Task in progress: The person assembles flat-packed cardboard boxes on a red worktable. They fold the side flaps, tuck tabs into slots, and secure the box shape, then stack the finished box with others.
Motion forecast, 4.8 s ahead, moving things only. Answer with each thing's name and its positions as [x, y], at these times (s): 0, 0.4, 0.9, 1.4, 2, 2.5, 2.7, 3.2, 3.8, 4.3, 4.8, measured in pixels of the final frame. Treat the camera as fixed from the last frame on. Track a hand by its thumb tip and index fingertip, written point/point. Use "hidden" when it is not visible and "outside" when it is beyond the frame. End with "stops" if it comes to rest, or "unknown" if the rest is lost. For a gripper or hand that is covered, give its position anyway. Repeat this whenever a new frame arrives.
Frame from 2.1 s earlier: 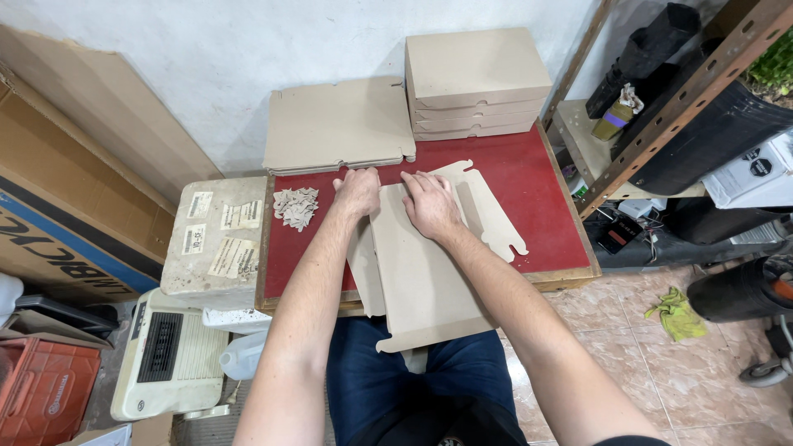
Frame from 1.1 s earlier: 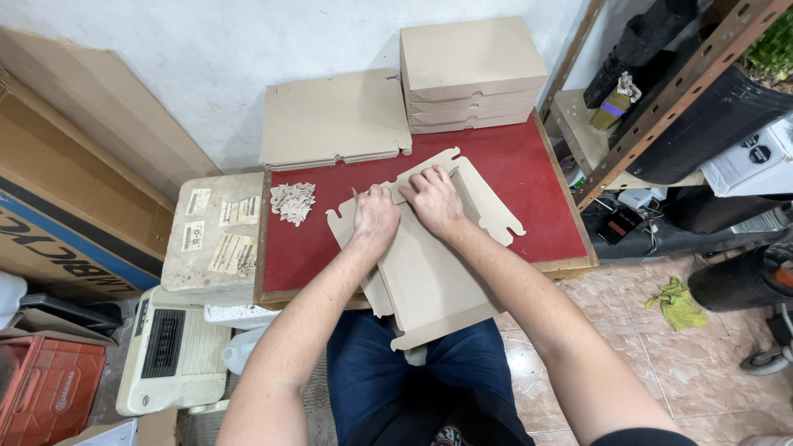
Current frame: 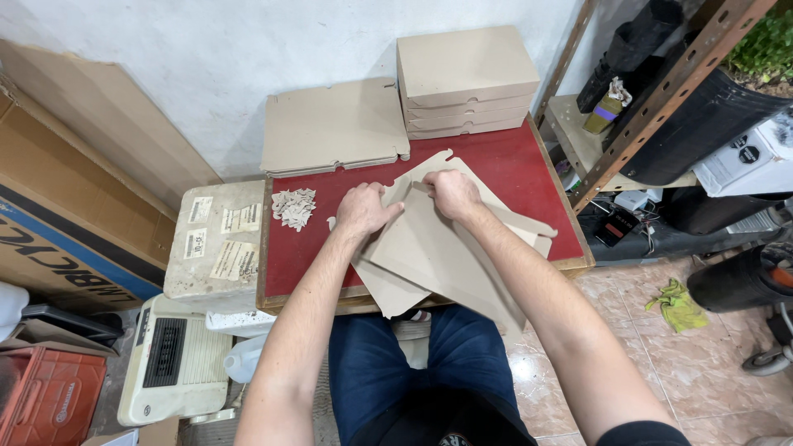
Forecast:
left hand: [400, 207]/[381, 194] [379, 205]/[386, 189] [378, 202]/[387, 192] [383, 199]/[390, 184] [379, 204]/[388, 191] [389, 203]/[392, 195] [386, 204]/[391, 196] [387, 205]/[394, 202] [394, 204]/[388, 190] [383, 204]/[384, 190] [379, 203]/[383, 197]
right hand: [431, 193]/[427, 186] [403, 197]/[401, 193] [400, 198]/[400, 198] [407, 204]/[401, 196] [408, 202]/[404, 196] [404, 203]/[408, 201] [405, 200]/[412, 200] [420, 212]/[440, 200] [392, 288]/[380, 259] [401, 197]/[399, 188] [401, 201]/[400, 198]

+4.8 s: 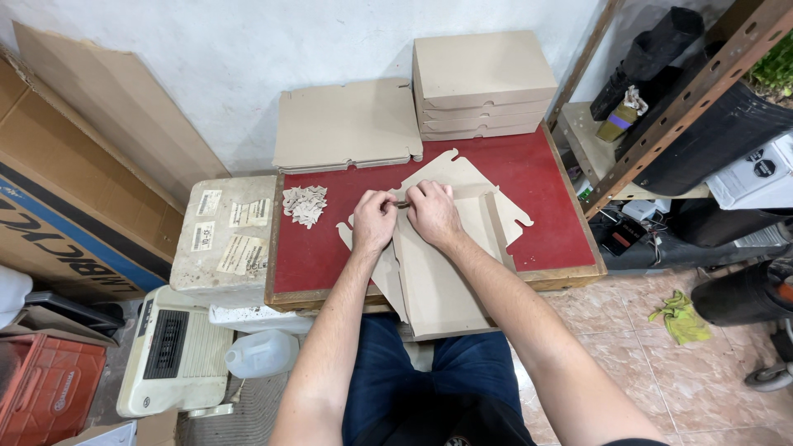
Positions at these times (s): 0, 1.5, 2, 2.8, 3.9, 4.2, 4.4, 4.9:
brown cardboard box tray: [452, 261] [459, 263] [482, 244] [476, 243] stops
right hand: [413, 205]/[411, 201] [407, 204]/[426, 201] [403, 236]/[422, 214] [426, 199]/[425, 192] [416, 210]/[415, 207] stops

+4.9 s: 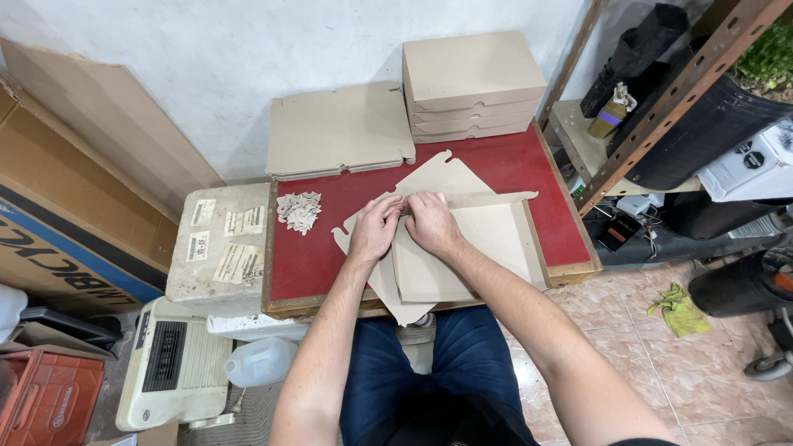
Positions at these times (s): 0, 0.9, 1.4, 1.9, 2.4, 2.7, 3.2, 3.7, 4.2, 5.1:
brown cardboard box tray: [467, 247] [469, 246] [474, 254] [458, 257] [456, 258] [457, 258] [458, 257] [462, 258] [485, 239] [506, 161]
notched brown cardboard box lid blank: [426, 237] [426, 237] [426, 237] [426, 237] [426, 237] [426, 237] [426, 237] [426, 237] [426, 237] [415, 267]
left hand: [394, 211]/[401, 196] [396, 211]/[400, 207] [406, 214]/[407, 220] [386, 207]/[386, 193] [384, 209]/[387, 204] [389, 207]/[396, 197] [392, 205]/[392, 199] [397, 207]/[392, 207] [390, 209]/[388, 198] [387, 229]/[392, 219]
right hand: [412, 216]/[406, 208] [417, 212]/[421, 206] [435, 224]/[441, 216] [395, 244]/[394, 237] [405, 204]/[402, 200] [410, 207]/[403, 198] [410, 206]/[405, 199] [409, 207]/[409, 204] [397, 216]/[413, 215] [445, 193]/[444, 191]

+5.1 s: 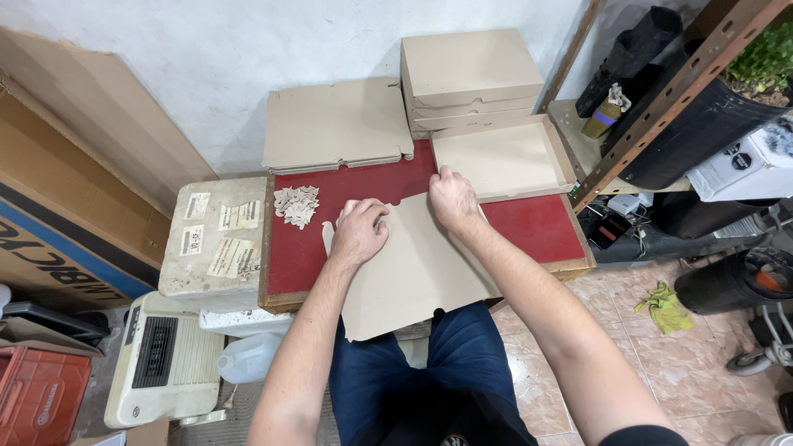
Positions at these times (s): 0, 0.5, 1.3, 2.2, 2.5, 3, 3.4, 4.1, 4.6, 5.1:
notched brown cardboard box lid blank: [410, 264] [398, 288] [399, 294] [401, 298] [401, 298] [387, 313] [392, 331] [419, 331] [425, 330] [425, 329]
left hand: [382, 226]/[387, 216] [375, 252]/[377, 237] [380, 250]/[374, 233] [355, 260]/[374, 244] [356, 259]/[374, 245] [349, 266]/[344, 264] [382, 246]/[384, 222] [373, 249]/[377, 239] [372, 251]/[372, 252] [360, 269]/[363, 265]
right hand: [440, 190]/[439, 188] [425, 196]/[430, 184] [404, 250]/[401, 231] [432, 243]/[434, 242] [466, 246]/[461, 238] [430, 257]/[431, 227] [400, 258]/[387, 230] [401, 247]/[395, 235] [423, 237]/[416, 240] [436, 240]/[442, 240]

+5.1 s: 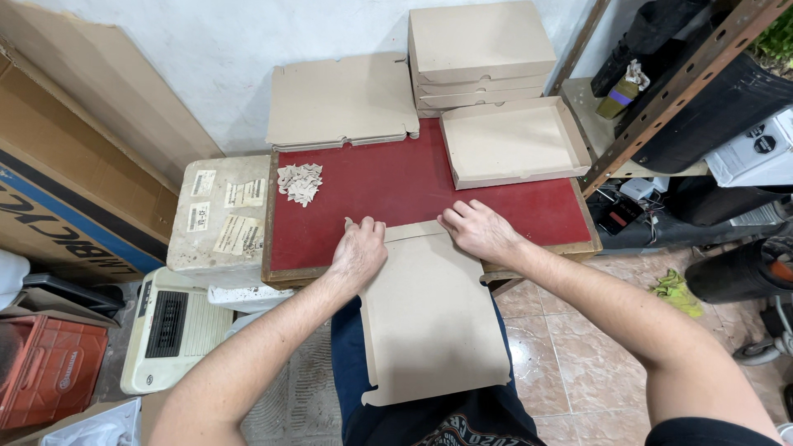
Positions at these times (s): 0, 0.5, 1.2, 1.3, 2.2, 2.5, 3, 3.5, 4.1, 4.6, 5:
notched brown cardboard box lid blank: [431, 311] [430, 309] [430, 291] [427, 291] [442, 266] [443, 266] [443, 260] stops
left hand: [367, 250]/[370, 246] [371, 245]/[374, 227] [394, 223]/[378, 212] [397, 225]/[388, 192] [386, 233]/[382, 211] [386, 236]/[382, 223] [388, 221]/[383, 219] [385, 222]/[383, 224] [378, 234]/[376, 230] stops
right hand: [444, 222]/[450, 222] [481, 225]/[478, 217] [412, 231]/[402, 209] [406, 232]/[398, 210] [392, 229]/[396, 211] [395, 232]/[397, 211] [404, 219]/[403, 213] [423, 212]/[422, 211] [465, 212]/[464, 210] [502, 206]/[497, 202] [515, 194]/[517, 194]

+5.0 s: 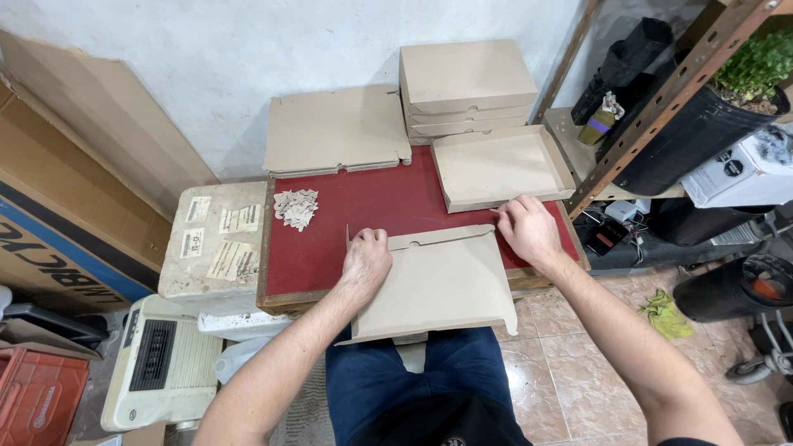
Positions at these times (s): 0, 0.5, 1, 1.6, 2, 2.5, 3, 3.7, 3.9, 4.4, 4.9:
notched brown cardboard box lid blank: [430, 282] [429, 285] [429, 284] [413, 305] [376, 306] [388, 318] [394, 311] [400, 308] [401, 307] [403, 309] [408, 308]
small cardboard cutout scrap: hidden [403, 243] [330, 201] hidden hidden hidden hidden hidden hidden hidden hidden
left hand: [371, 254]/[370, 252] [407, 257]/[401, 237] [323, 206]/[325, 205] [394, 266]/[390, 250] [347, 268]/[352, 250] [376, 259]/[369, 216] [372, 249]/[370, 225] [370, 250]/[372, 218] [373, 241]/[373, 217] [363, 239]/[367, 235] [364, 254]/[363, 251]
right hand: [503, 215]/[505, 214] [410, 243]/[408, 239] [415, 247]/[411, 236] [397, 258]/[385, 257] [397, 266]/[412, 233] [384, 264]/[377, 230] [384, 259]/[382, 226] [382, 257]/[380, 227] [379, 240]/[379, 226] [397, 236]/[398, 238] [427, 236]/[428, 235]

